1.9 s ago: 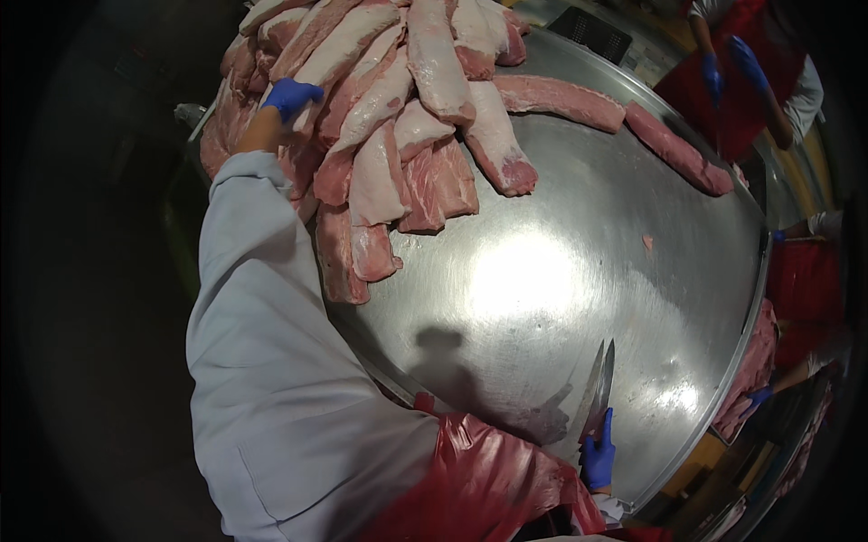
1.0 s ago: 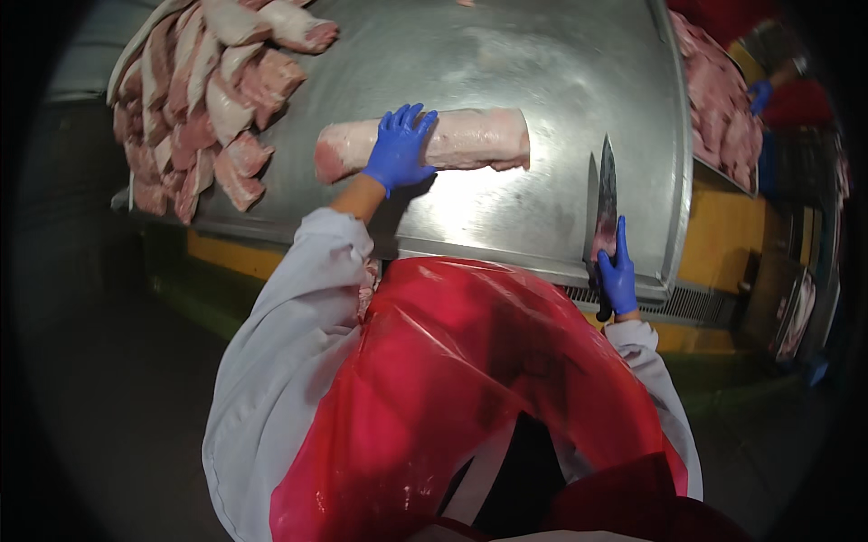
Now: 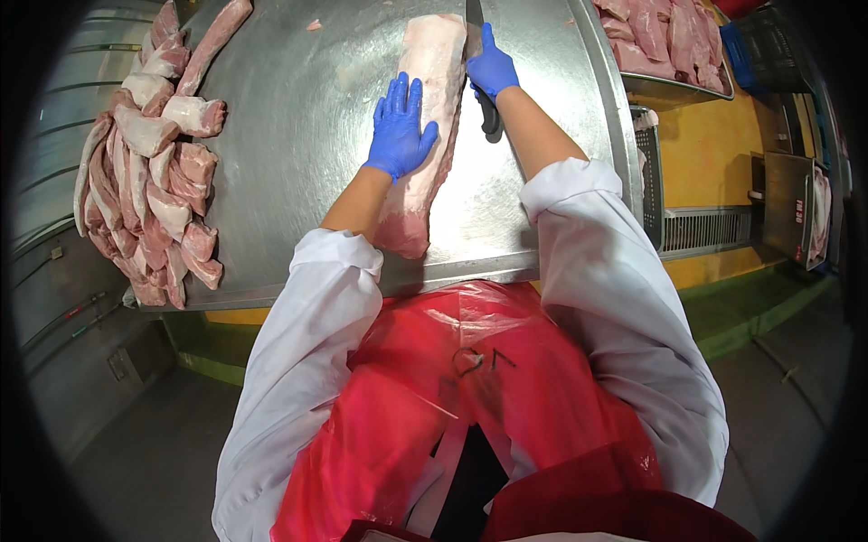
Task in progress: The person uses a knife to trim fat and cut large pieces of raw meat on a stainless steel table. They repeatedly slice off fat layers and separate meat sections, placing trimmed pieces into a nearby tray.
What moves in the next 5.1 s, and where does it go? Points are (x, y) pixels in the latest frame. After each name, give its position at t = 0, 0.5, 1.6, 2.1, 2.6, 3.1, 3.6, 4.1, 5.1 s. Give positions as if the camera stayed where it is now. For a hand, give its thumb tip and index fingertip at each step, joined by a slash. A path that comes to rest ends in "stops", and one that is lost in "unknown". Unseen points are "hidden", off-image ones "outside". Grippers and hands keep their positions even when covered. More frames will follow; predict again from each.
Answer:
large knife with black handle: (479, 54) (466, 98) (583, 271) (591, 199) (441, 58) (470, 119) (486, 229) (392, 171) (416, 296)
long pork loin with white fat cap: (425, 133) (428, 134) (404, 135) (424, 145) (413, 157) (418, 160) (428, 152) stops
long ragged strip of meat: hidden hidden hidden hidden hidden (392, 85) (291, 147) (303, 212) (316, 240)
left hand: (435, 127)/(413, 81) (437, 118)/(415, 70) (374, 121)/(392, 114) (429, 56)/(411, 57) (419, 46)/(405, 51) (399, 46)/(394, 46) (231, 124)/(230, 124) (365, 189)/(361, 184) (310, 219)/(309, 213)
right hand: (469, 63)/(487, 27) (465, 109)/(475, 69) (575, 310)/(604, 267) (587, 210)/(607, 162) (448, 67)/(442, 30) (474, 119)/(441, 86) (516, 233)/(473, 192) (399, 188)/(393, 143) (426, 299)/(397, 259)

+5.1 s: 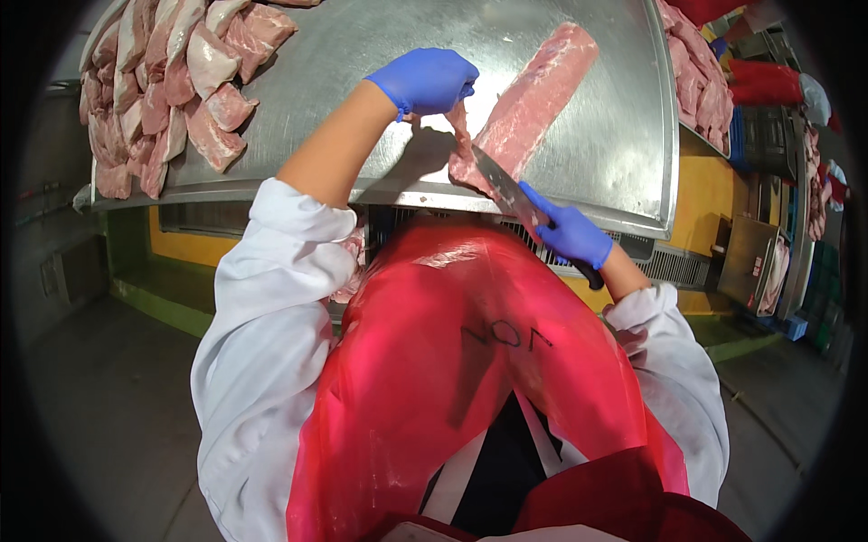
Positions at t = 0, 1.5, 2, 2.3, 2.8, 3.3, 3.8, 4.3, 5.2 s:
large knife with black handle: (522, 210) (526, 180) (429, 133) (430, 170) (401, 153) (450, 42) (564, 79) (598, 85) (531, 88)
long pork loin with white fat cap: (526, 111) (526, 111) (476, 101) (475, 96) (478, 98) (466, 107) (535, 108) (553, 107) (562, 120)
left hand: (467, 92)/(459, 89) (345, 183)/(330, 160) (400, 116)/(398, 120) (400, 116)/(396, 119) (322, 140)/(322, 142) (363, 204)/(335, 188) (494, 118)/(480, 86) (480, 77)/(462, 85) (420, 114)/(418, 115)
right hand: (532, 215)/(515, 170) (546, 212)/(527, 160) (431, 149)/(433, 116) (432, 182)/(425, 155) (419, 179)/(410, 135) (463, 58)/(451, 23) (564, 89)/(572, 70) (596, 101)/(608, 71) (558, 94)/(519, 75)

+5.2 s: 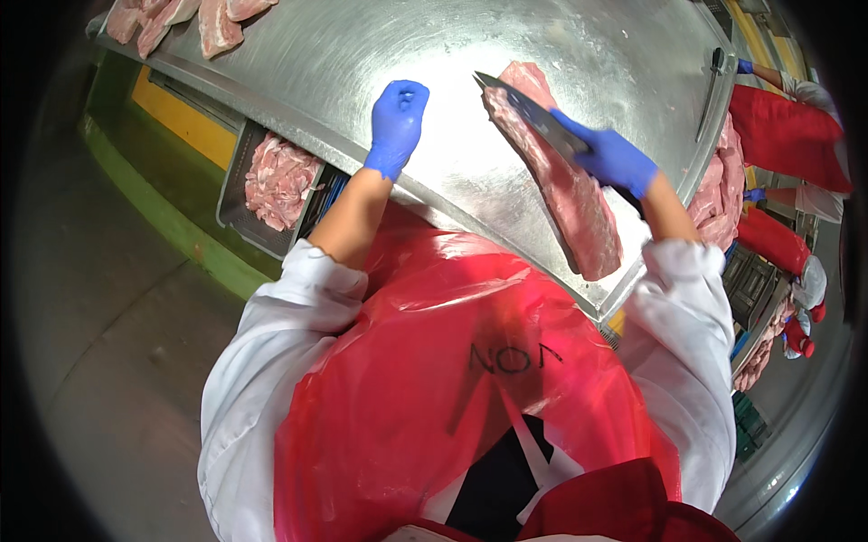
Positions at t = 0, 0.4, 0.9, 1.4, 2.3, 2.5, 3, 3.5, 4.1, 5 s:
large knife with black handle: (549, 129) (560, 160) (607, 170) (558, 146) (569, 145) (566, 133) (582, 163) (600, 227) (617, 270) (605, 320)
long pork loin with white fat cap: (559, 171) (559, 171) (566, 162) (567, 186) (580, 194) (577, 187) (576, 179) (576, 179) (576, 179) (583, 182)
thin strip of fatty meat: hidden hidden hidden hidden (551, 88) (554, 90) (555, 100) (570, 115) (253, 199) hidden
left hand: (422, 92)/(420, 91) (430, 108)/(425, 112) (511, 99)/(504, 103) (504, 100)/(496, 104) (556, 90)/(546, 94) (556, 80)/(548, 83) (560, 59)/(552, 60) (556, 73)/(555, 62) (227, 205)/(215, 194) (606, 215)/(609, 181)
right hand: (572, 150)/(546, 110) (583, 188)/(563, 142) (599, 194)/(621, 159) (573, 166)/(557, 127) (586, 161)/(563, 125) (594, 160)/(567, 123) (616, 184)/(585, 150) (626, 250)/(602, 216) (607, 286)/(631, 263) (580, 332)/(606, 328)

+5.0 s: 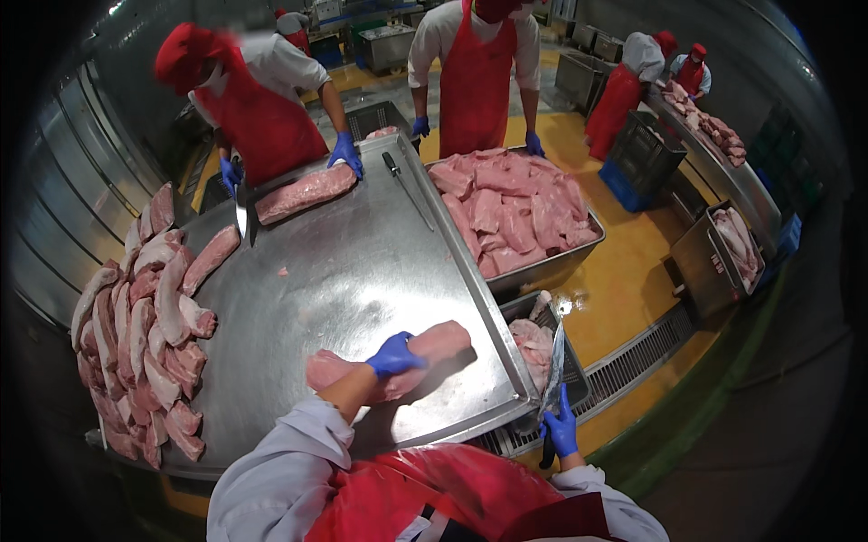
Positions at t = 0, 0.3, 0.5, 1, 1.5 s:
large knife with black handle: (553, 382) (553, 372) (551, 377) (535, 359) (455, 356)
long pork loin with white fat cap: (389, 369) (331, 346) (366, 382) (361, 379) (359, 374)
left hand: (427, 361)/(418, 339) (303, 344)/(316, 316) (304, 406)/(292, 392) (416, 371)/(415, 366) (406, 354)/(403, 354)
right hand: (547, 413)/(564, 383) (549, 401)/(563, 368) (548, 401)/(562, 371) (533, 385)/(544, 352) (452, 370)/(463, 336)

